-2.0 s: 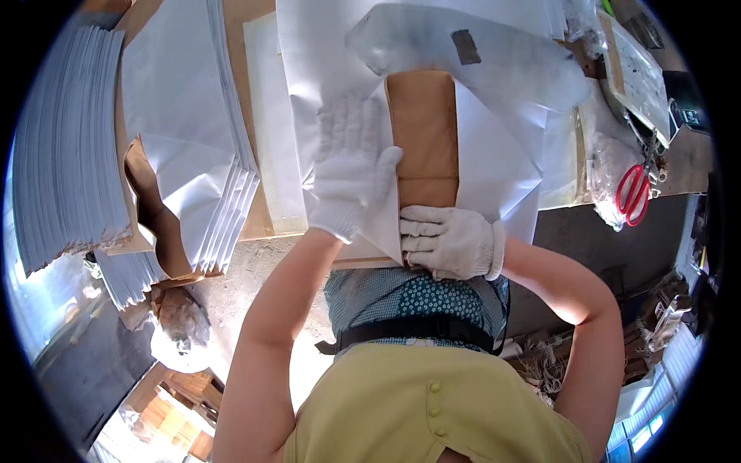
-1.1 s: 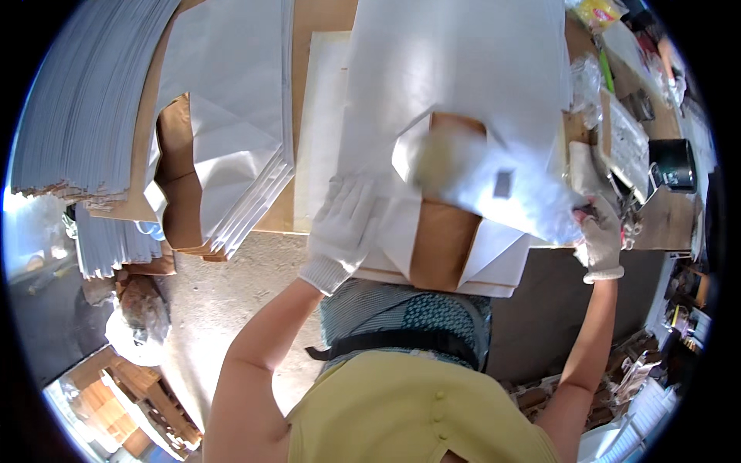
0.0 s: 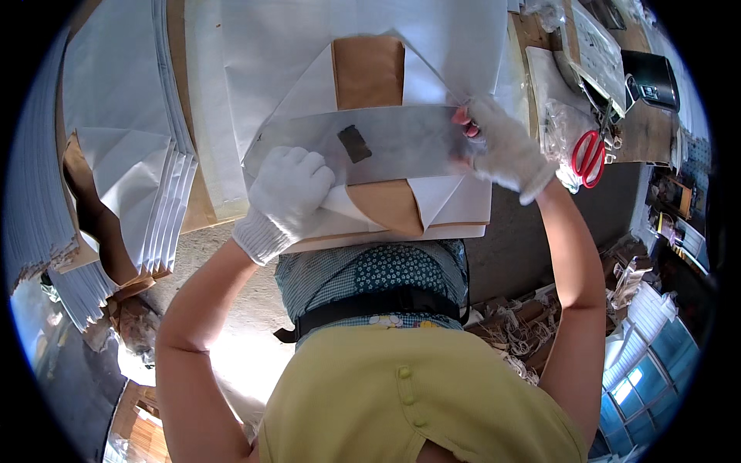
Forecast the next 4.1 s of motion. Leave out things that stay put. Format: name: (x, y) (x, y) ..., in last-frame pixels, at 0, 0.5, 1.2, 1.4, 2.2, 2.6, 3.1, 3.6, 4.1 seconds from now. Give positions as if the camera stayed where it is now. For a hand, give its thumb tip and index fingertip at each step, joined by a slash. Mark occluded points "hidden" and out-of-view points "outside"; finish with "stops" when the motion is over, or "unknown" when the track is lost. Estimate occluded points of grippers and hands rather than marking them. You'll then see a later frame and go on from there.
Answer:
flat metal template with black tape patch: (357, 145) (364, 126) hidden hidden (348, 138) (378, 104) (378, 33) stops
white paper bag with brown lining: (368, 64) (364, 67) (358, 61) (360, 62) (369, 44) (354, 4) (97, 87) (112, 107) (112, 107)
white paper bag with brown lining: hidden hidden hidden hidden hidden hidden (366, 23) (381, 72) (363, 44)
left hand: (322, 192)/(322, 183) (318, 152)/(304, 113) (331, 149)/(345, 134) (351, 172)/(359, 154) (261, 156)/(248, 131) (236, 131)/(243, 139) (39, 229)/(45, 222) (71, 219)/(58, 198) (252, 135)/(250, 155)
right hand: (466, 160)/(461, 126) (441, 161)/(443, 117) (446, 151)/(440, 117) (416, 140)/(405, 111) (466, 126)/(460, 93) (481, 102)/(485, 79) (541, 83)/(555, 57) (491, 223)/(482, 183) (571, 151)/(546, 124)

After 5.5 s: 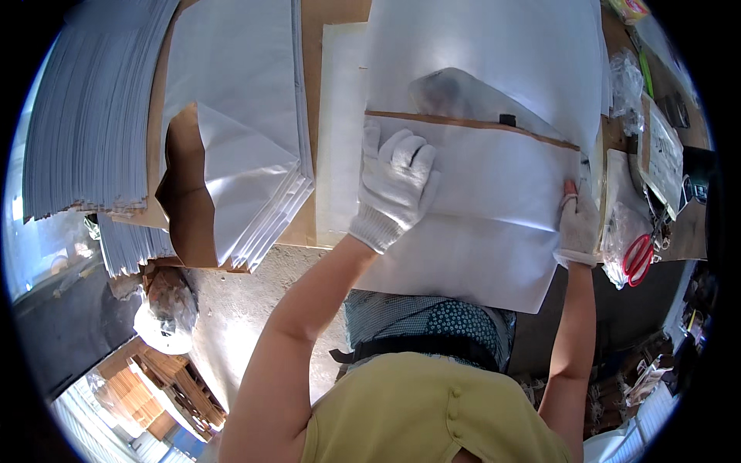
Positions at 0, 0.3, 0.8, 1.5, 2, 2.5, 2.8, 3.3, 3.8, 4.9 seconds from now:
white paper bag with brown lining: (475, 98) (480, 104) (478, 94) (481, 79) (457, 112) (452, 118) (448, 122) (459, 126) (457, 120) (481, 93)
left hand: (436, 173)/(431, 150) (442, 170)/(430, 147) (425, 158)/(422, 140) (472, 173)/(499, 145) (432, 289)/(419, 272) (506, 231)/(506, 211) (487, 233)/(491, 207) (509, 167)/(486, 158) (397, 174)/(408, 152) (444, 211)/(430, 155)
right hand: (566, 186)/(573, 177) (486, 156)/(511, 134) (555, 181)/(577, 153) (570, 205)/(575, 195) (567, 243)/(562, 227) (561, 241)/(561, 228) (530, 251)/(542, 225) (485, 274)/(485, 245) (490, 226)/(516, 176) (576, 170)/(588, 162)

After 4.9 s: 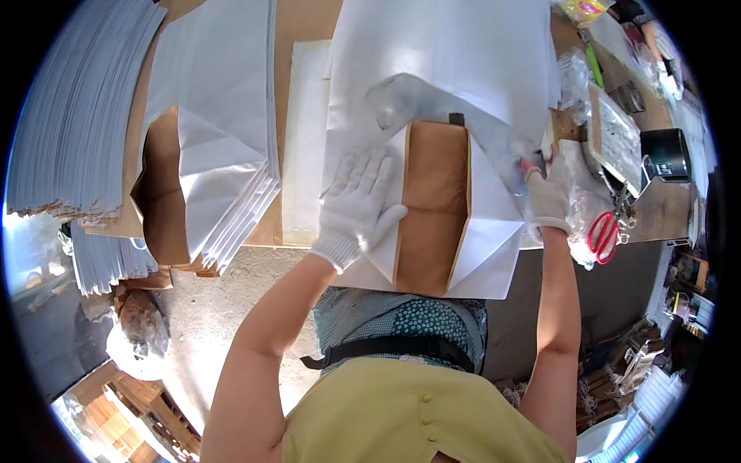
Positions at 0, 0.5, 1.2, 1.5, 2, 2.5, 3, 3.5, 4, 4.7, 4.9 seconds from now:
flat metal template with black tape patch: (457, 118) (453, 209) (415, 209) (413, 209) (423, 197) (482, 214) (421, 209) (423, 204) (425, 198) (473, 117) (473, 117)
white paper bag with brown lining: (438, 104) (439, 111) (426, 136) (428, 139) (426, 143) (425, 138) (423, 144) (428, 132) (423, 92) (188, 118) (215, 106)
white paper bag with brown lining: hidden hidden hidden hidden hidden hidden hidden hidden hidden (437, 117) (426, 132)
left hand: (403, 207)/(388, 155) (355, 219)/(357, 184) (355, 247)/(354, 232) (373, 245)/(379, 236) (387, 216)/(383, 193) (393, 195)/(399, 179) (403, 225)/(406, 208) (391, 194)/(399, 171) (317, 181)/(335, 189) (122, 183)/(127, 191) (129, 182)/(109, 191)
right hand: (530, 163)/(541, 155) (549, 220)/(546, 205) (500, 203)/(503, 180) (496, 228)/(500, 197) (479, 241)/(487, 205) (481, 232)/(486, 179) (447, 215)/(440, 190) (453, 200)/(450, 174) (501, 217)/(512, 186) (546, 204)/(553, 181) (501, 290)/(508, 258)

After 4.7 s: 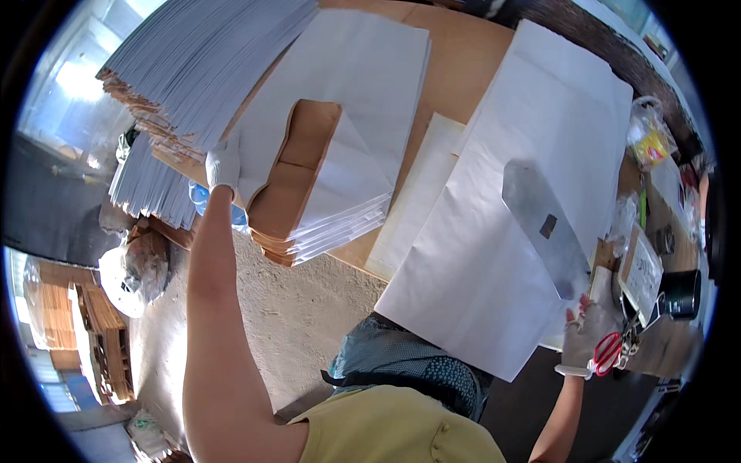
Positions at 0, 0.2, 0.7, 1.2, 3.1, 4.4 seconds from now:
white paper bag with brown lining: (330, 122) (360, 123) stops
white paper bag with brown lining: (515, 220) (504, 229) (511, 235) (517, 214) (522, 211) (501, 230)
left hand: (235, 134)/(232, 144) (244, 138)/(220, 132) (407, 258)/(415, 257) (433, 224)/(421, 235) (497, 300)/(516, 286) (540, 267)/(530, 264)
right hand: (572, 316)/(584, 299) (512, 377)/(529, 350) (578, 342)/(576, 340) (573, 298)/(571, 298) (552, 294)/(558, 286) (512, 330)/(538, 304)

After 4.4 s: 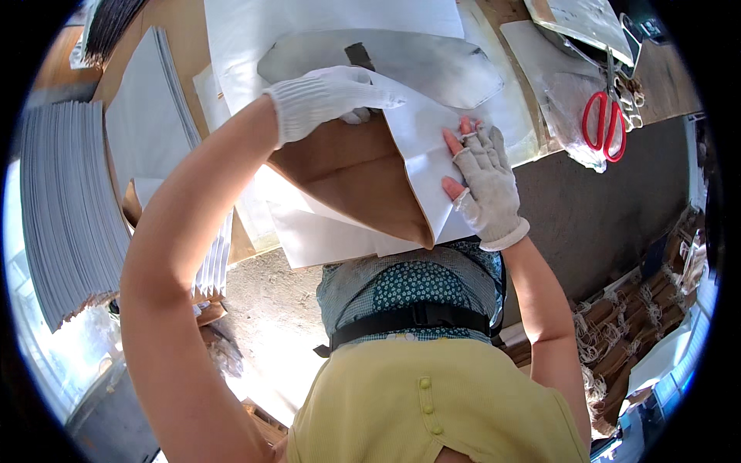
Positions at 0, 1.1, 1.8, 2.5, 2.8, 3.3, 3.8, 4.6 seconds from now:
flat metal template with black tape patch: (374, 63) (374, 63) (374, 63) (374, 63) (374, 63) (374, 63) (377, 53) (360, 165)
white paper bag with brown lining: (353, 87) (336, 79) (333, 76) (331, 77) (333, 77) (341, 58) (319, 31) (329, 68)
left hand: (395, 97)/(394, 98) (293, 142)/(284, 128) (246, 150)/(268, 128) (316, 162)/(285, 132) (345, 134)/(303, 98) (361, 148)/(319, 106) (336, 178)/(301, 140) (294, 208)/(290, 197)
right hand: (443, 181)/(449, 129) (395, 158)/(393, 95) (309, 179)/(304, 157) (406, 255)/(384, 244) (408, 257)/(381, 245) (385, 158)/(383, 111) (486, 84)/(491, 69) (470, 132)/(476, 109)

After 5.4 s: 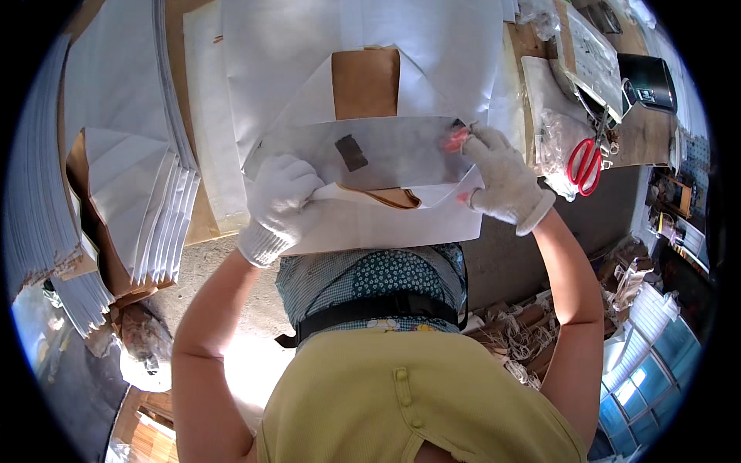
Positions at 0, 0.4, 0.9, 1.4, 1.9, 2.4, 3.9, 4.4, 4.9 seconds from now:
flat metal template with black tape patch: (355, 154) (368, 124) (445, 144) (365, 149) (373, 131) (379, 117) (388, 46) outside outside
white paper bag with brown lining: (365, 64) (366, 70) (360, 61) (357, 70) (360, 56) (352, 10) (111, 106) stops
left hand: (323, 197)/(317, 191) (315, 155)/(297, 96) (329, 148)/(334, 127) (331, 160)/(329, 134) (306, 144)/(304, 116) (265, 142)/(270, 128) (261, 176)/(260, 166) outside (237, 6)/(225, 24)
right hand: (464, 185)/(459, 148) (442, 161)/(440, 121) (443, 159)/(439, 114) (385, 150)/(374, 119) (405, 137)/(395, 109) (475, 125)/(476, 109) (454, 175)/(456, 167) outside (472, 13)/(480, 22)

